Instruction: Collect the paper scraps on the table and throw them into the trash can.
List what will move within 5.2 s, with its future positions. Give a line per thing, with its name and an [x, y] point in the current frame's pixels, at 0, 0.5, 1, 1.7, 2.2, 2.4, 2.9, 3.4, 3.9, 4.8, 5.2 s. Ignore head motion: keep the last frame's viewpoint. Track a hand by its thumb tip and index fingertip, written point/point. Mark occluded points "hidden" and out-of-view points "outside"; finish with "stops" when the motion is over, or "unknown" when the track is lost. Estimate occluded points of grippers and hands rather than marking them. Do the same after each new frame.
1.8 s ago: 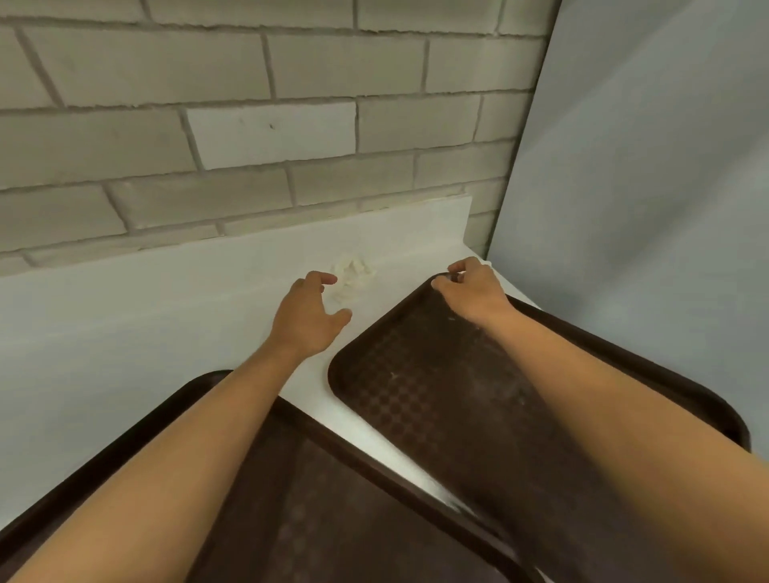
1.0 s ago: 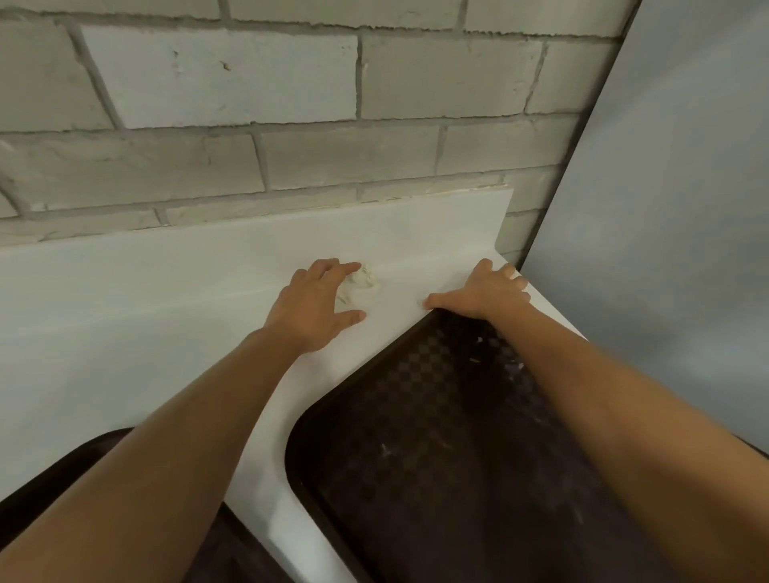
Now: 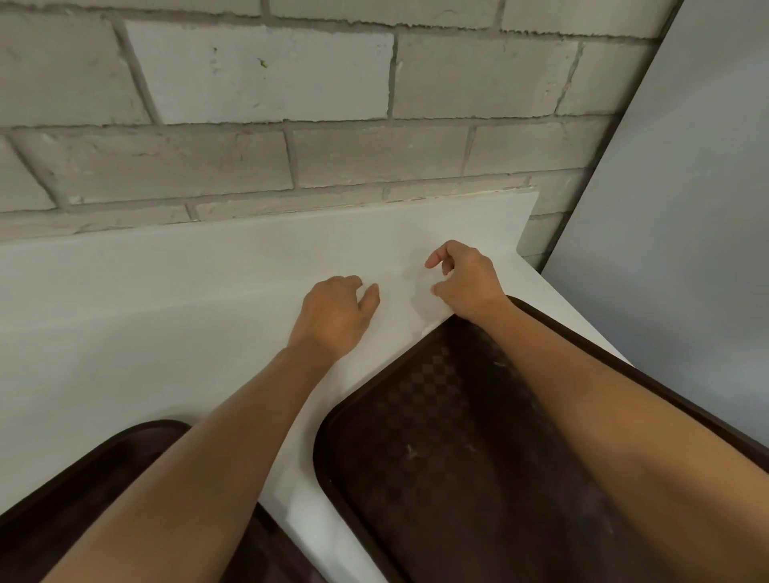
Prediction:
crumpled white paper wad: [362, 291] [323, 310] [269, 486] hidden hidden hidden hidden outside outside outside hidden
white paper strip: [442, 308] [468, 356] outside hidden hidden hidden hidden outside outside outside hidden
left hand: [372, 277]/[357, 305] [332, 291]/[309, 336] [288, 455]/[238, 578] unknown
right hand: [437, 286]/[428, 265] [456, 264]/[435, 265] [487, 420]/[444, 453] unknown

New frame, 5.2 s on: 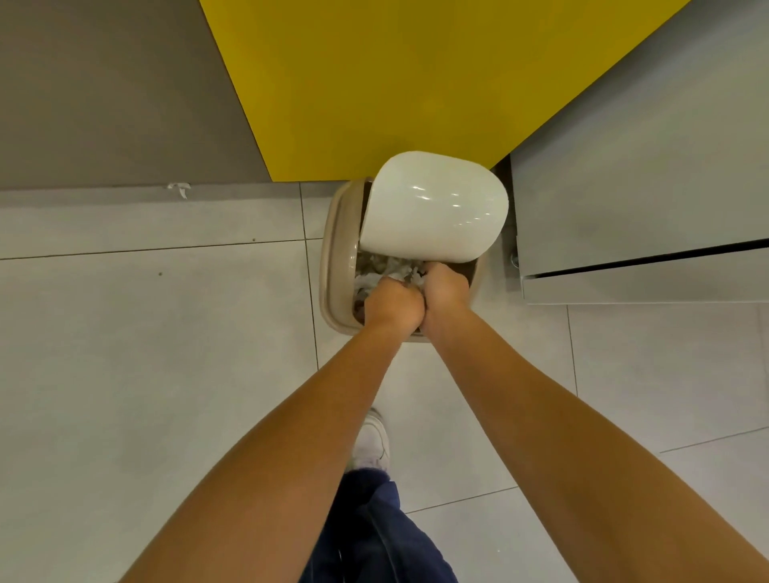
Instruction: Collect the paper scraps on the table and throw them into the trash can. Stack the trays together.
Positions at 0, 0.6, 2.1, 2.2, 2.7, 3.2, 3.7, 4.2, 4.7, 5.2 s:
white trash can swing lid: [434, 208] [426, 217] [431, 266] [431, 266] [431, 266] hidden hidden hidden hidden hidden
left hand: [405, 286]/[409, 298] [389, 285]/[402, 292] unknown
right hand: [422, 274]/[415, 267] [418, 286]/[411, 283] unknown

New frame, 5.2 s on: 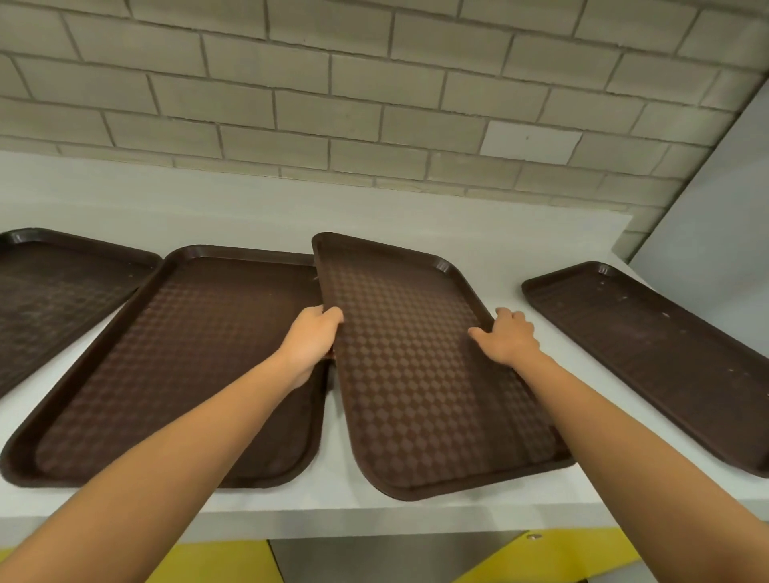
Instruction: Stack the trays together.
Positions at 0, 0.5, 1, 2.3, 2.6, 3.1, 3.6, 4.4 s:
brown checkered tray: [421, 361] [403, 355] [330, 335] [187, 351] [188, 353] [247, 352] [265, 346] [168, 357]
left hand: [339, 313]/[360, 322] [318, 315]/[336, 322] [234, 290]/[247, 299] [127, 302]/[117, 307] [128, 306]/[120, 311] [180, 309]/[175, 316] [201, 307]/[195, 311] [138, 295]/[139, 275]
right hand: [469, 327]/[499, 310] [467, 322]/[490, 311] [425, 295]/[430, 290] [320, 325]/[336, 317] [324, 325]/[341, 316] [371, 322]/[385, 314] [386, 322]/[396, 311] [239, 308]/[256, 287]

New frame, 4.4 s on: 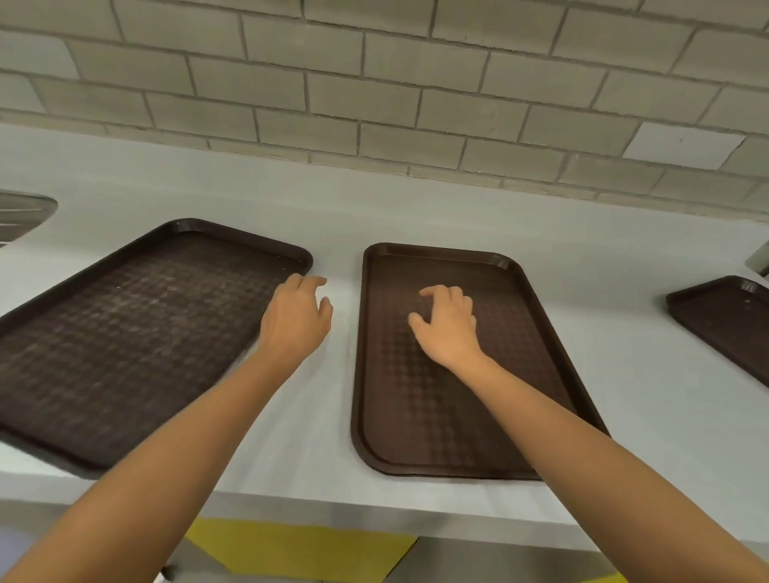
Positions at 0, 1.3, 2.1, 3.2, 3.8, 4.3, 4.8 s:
dark scuffed brown tray: [144, 337] [182, 322] [369, 307] [455, 351] [451, 355] stops
left hand: [323, 292]/[318, 272] [242, 287]/[252, 269] [300, 279]/[299, 260] [362, 310]/[361, 322] [369, 310]/[352, 306] [363, 307]/[355, 305] [390, 300]/[383, 270]
right hand: [413, 310]/[422, 289] [290, 286]/[307, 282] [464, 277]/[456, 278] [552, 309]/[553, 303] [550, 317]/[551, 311] [547, 319]/[546, 311] [531, 322]/[546, 302]

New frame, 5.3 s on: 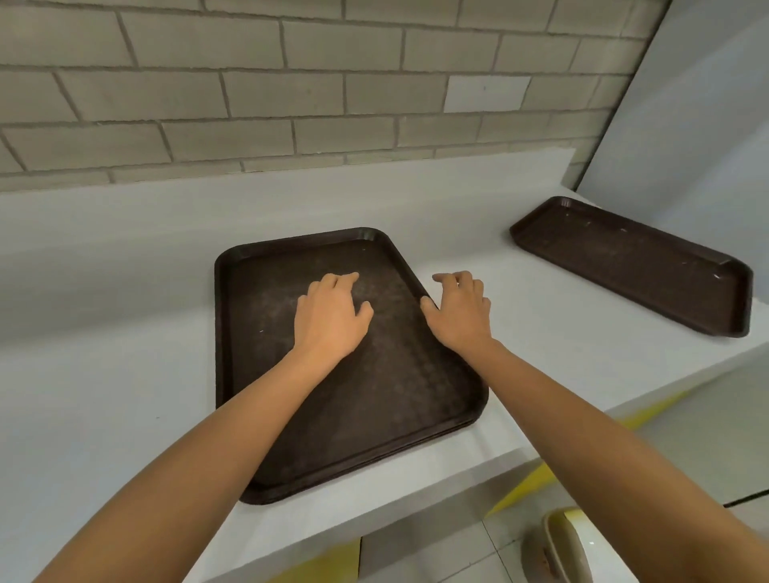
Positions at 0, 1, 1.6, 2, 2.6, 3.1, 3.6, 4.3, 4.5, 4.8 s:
brown tray with white flecks: [637, 262] [637, 262] [637, 262] [630, 265] [623, 267] [572, 280] [561, 281] [501, 262] [472, 261] [407, 288]
left hand: [365, 295]/[353, 265] [531, 268]/[506, 256] [555, 268]/[535, 256] [603, 272]/[559, 264] [624, 278]/[601, 262] [569, 269]/[556, 269] [553, 266]/[539, 267] [471, 257]/[470, 251] [428, 256]/[425, 252] [337, 279]/[327, 274]
right hand: [424, 291]/[437, 273] [578, 274]/[575, 253] [590, 274]/[576, 265] [571, 261]/[561, 250] [570, 249]/[559, 243] [620, 249]/[629, 232] [629, 252]/[638, 246] [585, 229]/[582, 225] [555, 223]/[553, 222] [495, 247]/[491, 244]

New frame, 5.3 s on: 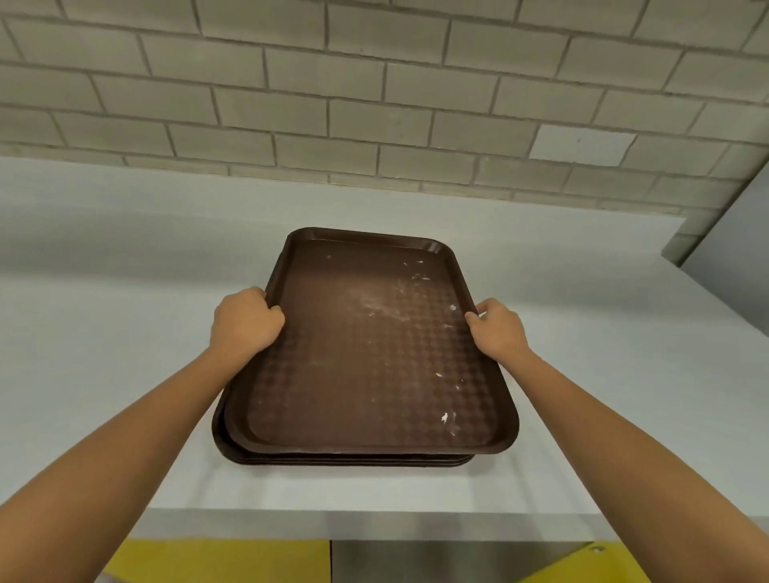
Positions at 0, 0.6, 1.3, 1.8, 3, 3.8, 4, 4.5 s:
brown tray with white flecks: [370, 337] [353, 350] [352, 345] [353, 345] [519, 345] [610, 354] [618, 355] [668, 360]
left hand: [272, 304]/[267, 310] [260, 313]/[252, 316] [263, 311]/[257, 308] [263, 312]/[257, 310] [429, 311]/[415, 305] [525, 311]/[508, 301] [533, 308]/[516, 299] [581, 315]/[561, 305]
right hand: [469, 308]/[476, 311] [453, 320]/[462, 321] [450, 317]/[459, 312] [446, 323]/[458, 331] [599, 319]/[602, 328] [696, 341]/[697, 347] [704, 343]/[705, 350] [754, 345]/[754, 352]

